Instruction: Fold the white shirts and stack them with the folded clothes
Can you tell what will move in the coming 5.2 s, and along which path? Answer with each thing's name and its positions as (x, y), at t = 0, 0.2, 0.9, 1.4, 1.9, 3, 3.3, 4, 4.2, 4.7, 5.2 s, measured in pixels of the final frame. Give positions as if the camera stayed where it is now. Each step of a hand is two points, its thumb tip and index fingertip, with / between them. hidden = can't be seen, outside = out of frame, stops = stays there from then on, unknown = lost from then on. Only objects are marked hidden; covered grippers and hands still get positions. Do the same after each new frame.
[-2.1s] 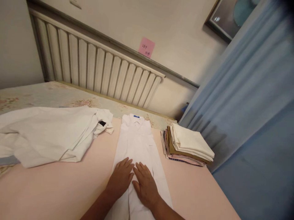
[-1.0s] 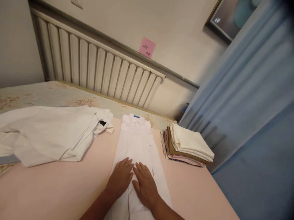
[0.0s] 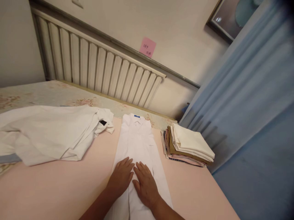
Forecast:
left hand: (130, 171)/(136, 165) (129, 171)/(135, 165) (129, 171)/(136, 165) (129, 172)/(135, 165) (130, 171)/(135, 165) (132, 179)/(135, 168) stops

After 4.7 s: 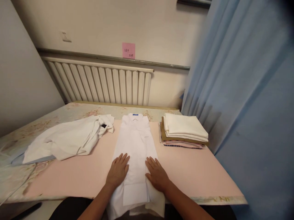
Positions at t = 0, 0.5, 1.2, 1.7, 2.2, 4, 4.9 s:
white collared shirt with blue label: (136, 156) (136, 156) (136, 156) (136, 160) (136, 164) (136, 157) (136, 158)
left hand: (127, 165)/(130, 156) (127, 165)/(130, 157) (116, 181)/(118, 172) (107, 200)/(105, 199) (111, 202)/(112, 198) (132, 173)/(130, 176) (132, 172)/(126, 176)
right hand: (147, 174)/(145, 162) (148, 182)/(144, 169) (160, 191)/(157, 180) (165, 184)/(164, 183) (157, 206)/(156, 209) (144, 176)/(146, 181) (145, 175)/(147, 177)

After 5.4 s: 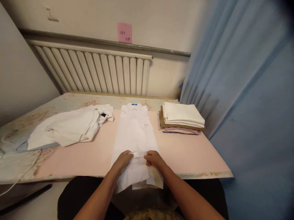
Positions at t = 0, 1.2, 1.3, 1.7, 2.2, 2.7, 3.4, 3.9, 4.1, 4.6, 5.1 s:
left hand: (133, 156)/(133, 157) (132, 152)/(131, 153) (132, 151)/(132, 153) (131, 146)/(131, 153) (131, 147)/(131, 153) (135, 155)/(136, 154) (136, 158)/(137, 152) (135, 157)/(137, 156) (135, 158)/(137, 157) stops

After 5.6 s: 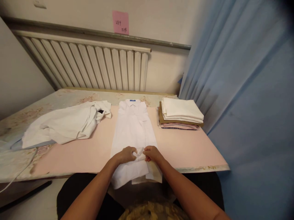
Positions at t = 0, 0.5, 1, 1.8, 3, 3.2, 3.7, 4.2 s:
left hand: (134, 158)/(137, 156) (134, 158)/(137, 156) (133, 157)/(136, 156) (132, 154)/(135, 152) (131, 153)/(131, 146) (130, 154)/(131, 153) (128, 157)/(130, 157) (132, 158)/(133, 158)

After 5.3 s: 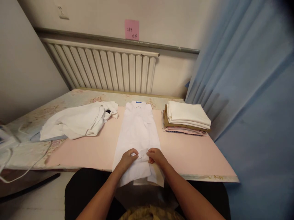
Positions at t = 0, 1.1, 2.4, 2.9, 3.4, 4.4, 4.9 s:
white collared shirt with blue label: (138, 141) (139, 142) (137, 148) (139, 155) (139, 150) (138, 134) (139, 133)
left hand: (137, 155)/(138, 155) (122, 163)/(122, 161) (116, 176)/(122, 170) unknown
right hand: (147, 154)/(148, 155) (150, 154)/(149, 155) (164, 174)/(158, 173) (172, 189)/(167, 189) unknown

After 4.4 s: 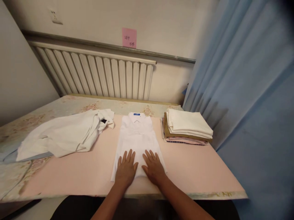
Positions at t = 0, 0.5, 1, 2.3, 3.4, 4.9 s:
white collared shirt with blue label: (138, 147) (138, 144) (138, 145) (139, 153) stops
left hand: (136, 162)/(135, 152) (131, 165)/(129, 154) (125, 178)/(125, 165) (142, 176)/(143, 164) (140, 155)/(140, 146) (132, 164)/(131, 154)
right hand: (143, 165)/(142, 154) (151, 167)/(150, 156) (158, 173)/(154, 163) (154, 175)/(149, 166) (147, 155)/(146, 147) (155, 162)/(156, 152)

